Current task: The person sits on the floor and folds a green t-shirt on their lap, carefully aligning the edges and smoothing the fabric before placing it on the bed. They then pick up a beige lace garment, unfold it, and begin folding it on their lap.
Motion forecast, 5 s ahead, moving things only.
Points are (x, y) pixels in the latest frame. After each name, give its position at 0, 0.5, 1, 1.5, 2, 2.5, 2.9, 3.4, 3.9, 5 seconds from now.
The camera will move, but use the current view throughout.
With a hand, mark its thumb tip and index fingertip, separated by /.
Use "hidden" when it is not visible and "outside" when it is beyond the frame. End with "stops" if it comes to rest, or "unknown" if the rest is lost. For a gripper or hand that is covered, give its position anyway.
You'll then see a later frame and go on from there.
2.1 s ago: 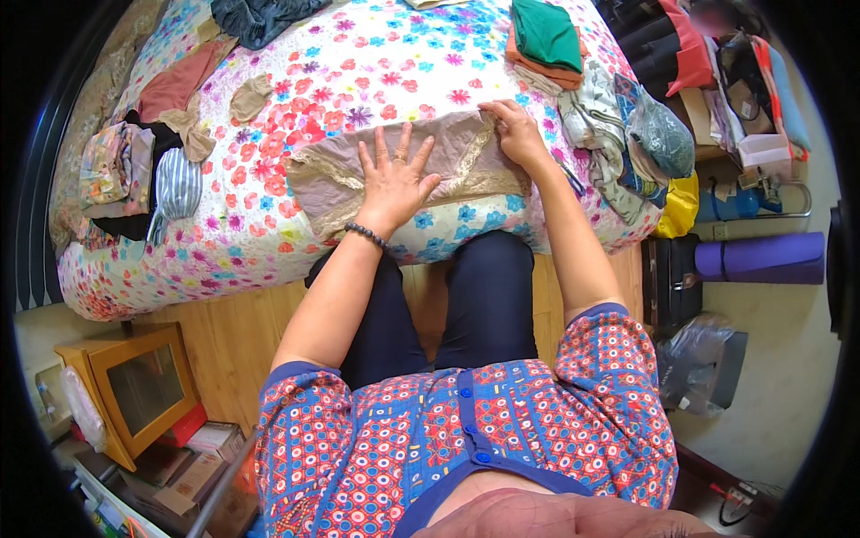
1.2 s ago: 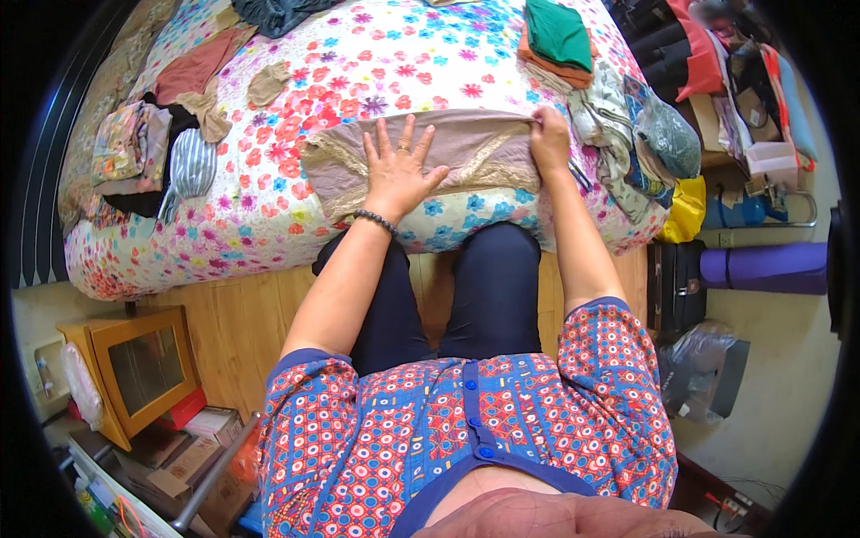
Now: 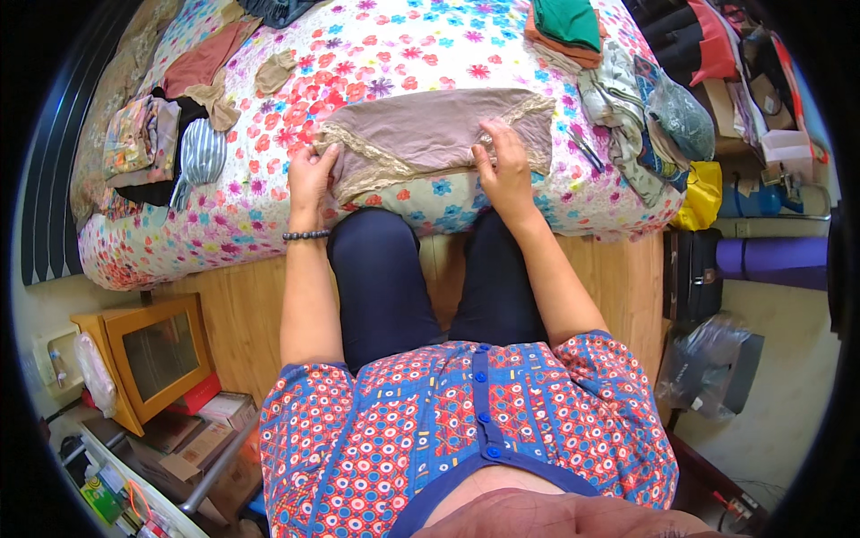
purple thread snips: (586, 148) (586, 148) (586, 148) (586, 148) (496, 162) (399, 186) (398, 188) (405, 197) (401, 207) (391, 196)
left hand: (335, 144)/(331, 143) (320, 144)/(318, 139) (313, 147)/(303, 141) (382, 174)/(379, 174) (374, 174)/(373, 175) stops
right hand: (476, 146)/(484, 124) (388, 192)/(381, 176) (384, 170)/(387, 170) (514, 128)/(515, 117) (467, 169)/(458, 167) (396, 190)/(396, 194) (394, 194)/(394, 197) (402, 170)/(389, 192) (399, 180)/(392, 208) (391, 174)/(388, 197)

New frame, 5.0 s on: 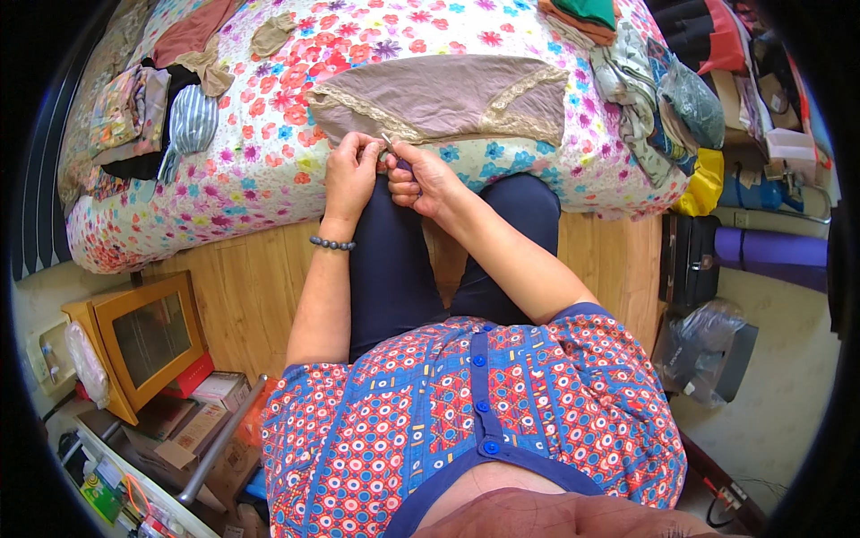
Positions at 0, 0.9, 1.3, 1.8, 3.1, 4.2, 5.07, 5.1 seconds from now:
purple thread snips: (399, 160) (381, 152) (392, 161) (453, 170) (429, 171) (413, 156) (401, 144) (400, 145)
left hand: (376, 142)/(376, 145) (368, 137)/(370, 136) (345, 134)/(346, 134) (230, 142)/(227, 144) (395, 140)/(391, 141) (394, 137)/(393, 138) stops
right hand: (394, 140)/(392, 163) (377, 159)/(397, 158) (391, 166)/(413, 163) (438, 168)/(455, 169) (423, 149)/(416, 175) (408, 134)/(405, 157) (394, 152)/(412, 150) (394, 152)/(412, 150)

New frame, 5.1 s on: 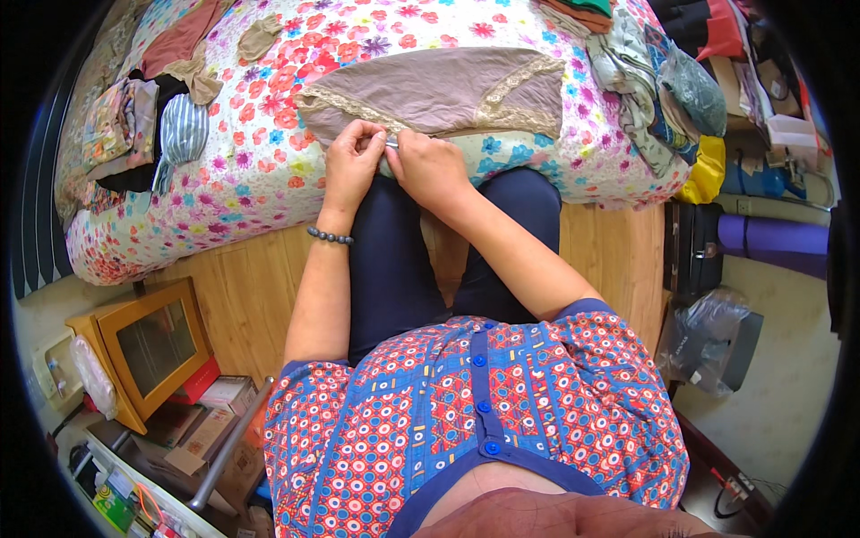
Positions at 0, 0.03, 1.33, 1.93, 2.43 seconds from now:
purple thread snips: (394, 144) (393, 144) (536, 148) (559, 142) (541, 156)
left hand: (382, 133)/(383, 132) (382, 133)/(383, 132) (448, 139)/(449, 132) (527, 131)/(524, 128) (521, 124)/(515, 122)
right hand: (387, 152)/(406, 149) (387, 151)/(406, 149) (536, 147)/(523, 163) (555, 142)/(546, 147) (544, 137)/(529, 153)

